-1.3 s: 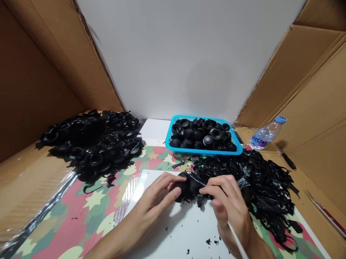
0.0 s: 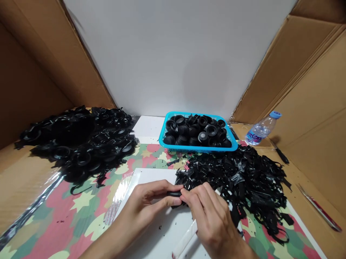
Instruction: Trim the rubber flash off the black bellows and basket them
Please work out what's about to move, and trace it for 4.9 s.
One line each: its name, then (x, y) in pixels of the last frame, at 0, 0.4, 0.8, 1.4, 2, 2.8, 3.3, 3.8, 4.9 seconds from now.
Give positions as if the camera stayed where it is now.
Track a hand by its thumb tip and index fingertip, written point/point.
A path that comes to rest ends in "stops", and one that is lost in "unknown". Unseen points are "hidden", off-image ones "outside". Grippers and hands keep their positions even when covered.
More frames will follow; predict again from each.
white-handled trimming knife: (187, 237) (189, 238) (196, 236) (199, 229) (226, 218) (210, 219) (223, 212) (223, 222) (240, 231)
black rubber bellows: (175, 194) (177, 193) (171, 186) (163, 172) (181, 192) (179, 191) (184, 191) (182, 194) (182, 196)
left hand: (182, 196)/(185, 194) (181, 193)/(178, 193) (177, 182)/(174, 184) (162, 169)/(162, 165) (181, 195)/(181, 185) (179, 196)/(185, 184) (184, 198)/(189, 186) (180, 201)/(182, 184) (179, 202)/(183, 191)
right hand: (191, 197)/(183, 194) (192, 197)/(183, 195) (192, 199)/(184, 198) (190, 197)/(184, 193) (204, 200)/(199, 200) (196, 203)/(181, 190) (207, 181)/(198, 171) (196, 191)/(191, 200) (203, 195)/(198, 181)

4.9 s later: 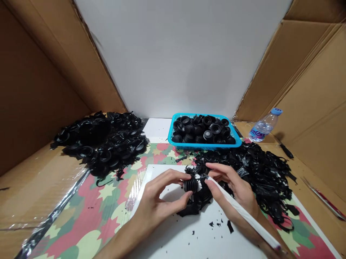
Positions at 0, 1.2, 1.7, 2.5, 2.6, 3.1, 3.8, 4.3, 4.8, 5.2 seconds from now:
white-handled trimming knife: (242, 212) (226, 218) (231, 218) (239, 216) (238, 215) (236, 213) (232, 211) (233, 215) (231, 213) (249, 206)
black rubber bellows: (190, 185) (193, 187) (193, 189) (196, 190) (195, 190) (192, 189) (194, 189) (193, 190) (193, 189) (196, 192)
left hand: (187, 191)/(191, 180) (189, 191)/(195, 180) (195, 195)/(197, 182) (194, 191)/(198, 186) (195, 192)/(198, 187) (195, 191)/(199, 187) (195, 192)/(199, 187) (195, 192)/(199, 187) (194, 191)/(199, 186) (197, 196)/(200, 186)
right hand: (209, 184)/(204, 171) (203, 193)/(195, 186) (205, 195)/(201, 194) (208, 196)/(202, 193) (208, 196)/(200, 189) (209, 195)/(198, 191) (210, 196)/(200, 185) (207, 198)/(196, 190) (206, 193)/(195, 189) (219, 177)/(208, 170)

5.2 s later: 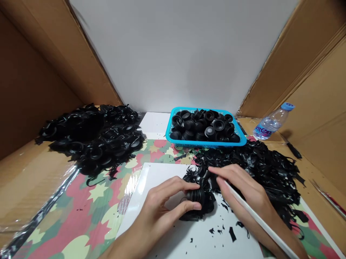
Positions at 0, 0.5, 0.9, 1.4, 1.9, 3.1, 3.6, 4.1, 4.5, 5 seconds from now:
white-handled trimming knife: (258, 219) (238, 230) (233, 229) (227, 226) (246, 232) (223, 226) (246, 223) (235, 224) (241, 225) (242, 226)
black rubber bellows: (196, 196) (192, 196) (191, 194) (193, 196) (195, 203) (191, 193) (196, 193) (194, 196) (195, 198) (195, 199)
left hand: (197, 201)/(201, 190) (190, 198)/(199, 189) (191, 199)/(198, 189) (194, 197)/(202, 191) (196, 203)/(203, 200) (189, 194)/(198, 188) (196, 198)/(198, 186) (194, 199)/(198, 198) stops
right hand: (222, 181)/(211, 173) (205, 206)/(193, 194) (204, 206)/(192, 195) (203, 201)/(195, 196) (211, 210)/(203, 205) (204, 198)/(194, 193) (214, 194)/(202, 185) (205, 206)/(196, 197) stops

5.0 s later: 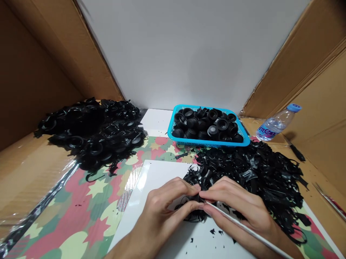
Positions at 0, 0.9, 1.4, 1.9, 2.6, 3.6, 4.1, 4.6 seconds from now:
white-handled trimming knife: (246, 229) (257, 214) (228, 189) (234, 124) (269, 157) (249, 183) (237, 199) (224, 196)
black rubber bellows: (197, 199) (203, 196) (205, 172) (224, 115) hidden hidden hidden hidden
black rubber bellows: hidden hidden hidden hidden (192, 192) (193, 167) (198, 172) (196, 176)
left hand: (196, 200)/(200, 199) (201, 199)/(200, 191) unknown
right hand: (208, 208)/(199, 198) (227, 173)/(217, 167) (215, 177)/(210, 181) (220, 112)/(223, 108) (242, 130)/(240, 128) unknown

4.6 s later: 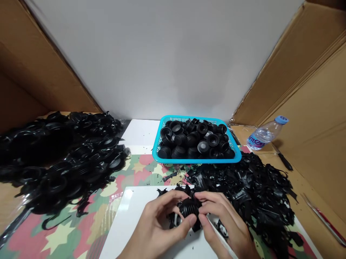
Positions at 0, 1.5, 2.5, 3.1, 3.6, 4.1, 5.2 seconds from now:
white-handled trimming knife: (223, 238) (240, 252) (242, 247) (255, 235) (245, 241) (234, 248) (236, 251)
black rubber bellows: (189, 209) (190, 215) (194, 215) (197, 220) (193, 219) (194, 220) (197, 218)
left hand: (194, 216)/(192, 204) (197, 224)/(196, 208) (191, 220)/(199, 203) (206, 232)/(205, 215) (201, 223)/(201, 209) (194, 223)/(205, 216) (200, 229)/(202, 214)
right hand: (209, 211)/(200, 215) (212, 224)/(207, 220) (211, 217)/(203, 218) (233, 194)/(224, 186) unknown

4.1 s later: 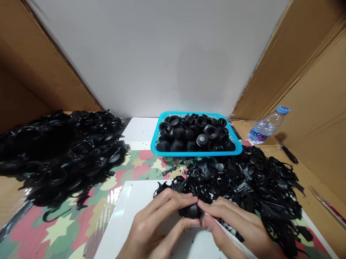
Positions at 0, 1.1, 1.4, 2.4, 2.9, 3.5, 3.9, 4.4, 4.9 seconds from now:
white-handled trimming knife: (231, 238) (235, 243) (231, 242) (232, 240) (232, 238) (247, 236) (235, 244) (228, 241) (252, 231)
black rubber bellows: (190, 211) (193, 209) (195, 212) (195, 212) (195, 214) (197, 215) (196, 214) (193, 208) (197, 218)
left hand: (191, 214)/(201, 205) (197, 221)/(198, 204) (192, 224)/(200, 208) (191, 224)/(199, 210) (194, 225)/(197, 209) (193, 229)/(199, 212) (193, 228)/(198, 210) (188, 220)/(196, 204) (193, 230)/(200, 212)
right hand: (211, 214)/(197, 211) (219, 219)/(208, 200) (214, 217)/(201, 206) (213, 216)/(202, 214) (213, 217)/(203, 216) (226, 208)/(215, 200) (220, 220)/(205, 204) (216, 217)/(199, 211) (232, 189)/(224, 179)

